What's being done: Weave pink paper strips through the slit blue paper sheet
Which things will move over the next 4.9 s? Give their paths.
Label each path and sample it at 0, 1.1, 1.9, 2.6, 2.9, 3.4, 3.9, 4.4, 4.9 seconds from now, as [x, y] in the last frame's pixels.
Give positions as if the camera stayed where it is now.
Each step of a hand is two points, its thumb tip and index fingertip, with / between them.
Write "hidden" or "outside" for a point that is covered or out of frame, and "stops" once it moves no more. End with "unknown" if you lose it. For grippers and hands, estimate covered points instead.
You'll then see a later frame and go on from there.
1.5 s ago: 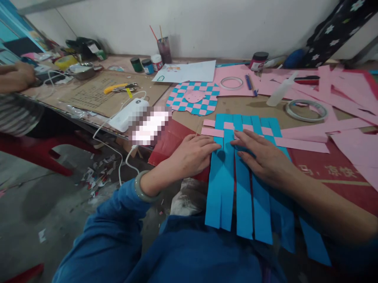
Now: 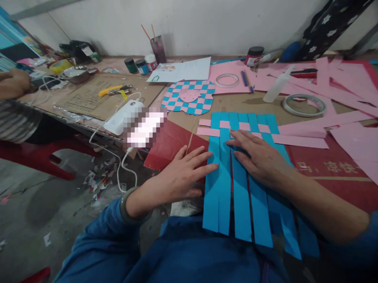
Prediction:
slit blue paper sheet: [248, 182] [248, 180] [248, 180] [249, 174] [248, 173] [250, 174] stops
pink paper strip: [263, 137] [261, 137] [262, 137] [254, 137] [249, 133] [247, 133] [248, 133] [255, 132] [254, 135]
left hand: [198, 191]/[217, 166] [205, 150]/[217, 145] [201, 129]/[208, 125] [214, 132]/[208, 130] [216, 131]/[211, 129] [213, 130]/[212, 126] stops
right hand: [235, 150]/[225, 132] [235, 150]/[225, 129] [236, 149]/[227, 129] [238, 136]/[229, 117] [232, 132]/[229, 111] [231, 133]/[225, 111] [235, 133]/[228, 111] [240, 128]/[234, 107] [231, 133]/[219, 117]

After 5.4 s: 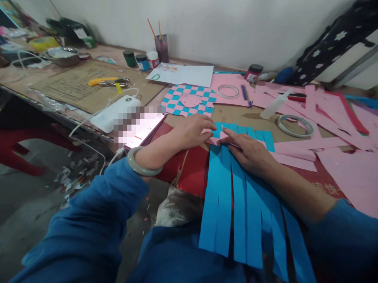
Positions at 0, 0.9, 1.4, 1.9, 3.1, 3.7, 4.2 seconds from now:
left hand: [211, 133]/[216, 132] [218, 156]/[220, 151] [218, 155]/[219, 151] [217, 155]/[217, 150] [215, 153]/[218, 149] [199, 142]/[196, 142] [205, 136]/[203, 133]
right hand: [229, 144]/[218, 129] [256, 133]/[249, 114] [240, 152]/[228, 137] [252, 168]/[243, 146] [230, 147]/[219, 131] [229, 147]/[216, 136] [229, 149]/[216, 136]

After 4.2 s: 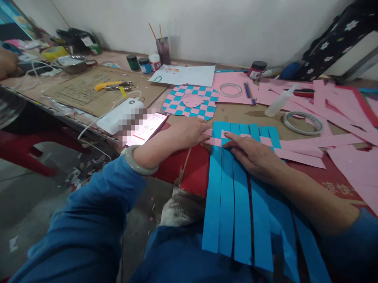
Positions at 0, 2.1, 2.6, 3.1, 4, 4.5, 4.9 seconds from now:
left hand: [207, 136]/[205, 132] [206, 169]/[211, 164] [207, 173]/[211, 165] [207, 171]/[211, 160] [208, 199]/[218, 181] [211, 170]/[217, 164] [210, 152]/[211, 150]

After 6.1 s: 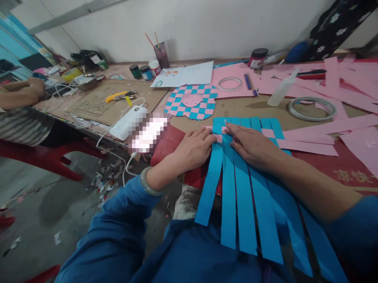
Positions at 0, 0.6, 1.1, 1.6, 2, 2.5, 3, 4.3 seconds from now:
left hand: [213, 145]/[216, 140] [213, 145]/[216, 140] [212, 145]/[216, 140] [211, 141]/[216, 142] [210, 139]/[216, 139] [210, 140]/[216, 139] [210, 139]/[214, 140] [213, 133]/[212, 135]

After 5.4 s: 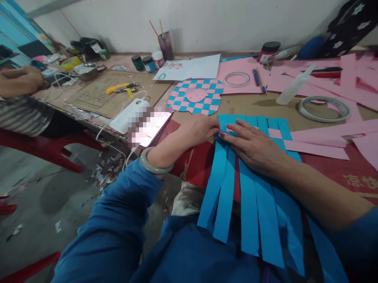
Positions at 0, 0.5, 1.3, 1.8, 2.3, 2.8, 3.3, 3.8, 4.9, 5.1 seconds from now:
left hand: [216, 128]/[216, 132] [218, 131]/[216, 134] [221, 133]/[218, 134] [219, 133]/[220, 134] [217, 132]/[219, 134] [216, 132]/[218, 134] [216, 131]/[221, 133] [212, 134]/[218, 136] [215, 137]/[222, 138] [214, 138]/[222, 139]
right hand: [231, 144]/[219, 138] [230, 144]/[220, 138] [229, 144]/[221, 137] [229, 144]/[222, 137] [229, 145]/[222, 135] [230, 145]/[218, 138] [230, 145]/[220, 135] [235, 140]/[222, 134] [241, 141]/[230, 130] [240, 143]/[228, 134]

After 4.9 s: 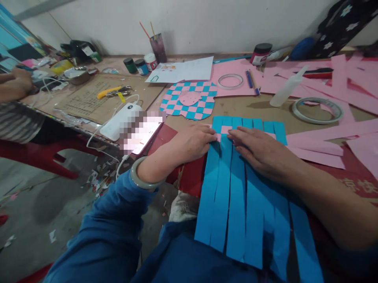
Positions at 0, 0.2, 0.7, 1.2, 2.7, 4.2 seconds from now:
pink paper strip: [272, 147] [271, 147] [261, 147] [262, 143] [261, 143] [269, 151]
left hand: [209, 141]/[217, 142] [208, 143]/[217, 143] [215, 167]/[217, 153] [231, 166]/[230, 146] [274, 147]/[261, 114] [230, 193]/[222, 162]
right hand: [235, 145]/[224, 134] [234, 147]/[222, 138] [252, 155]/[241, 137] [239, 158]/[233, 137] [277, 235]/[268, 194] [282, 201]/[266, 162]

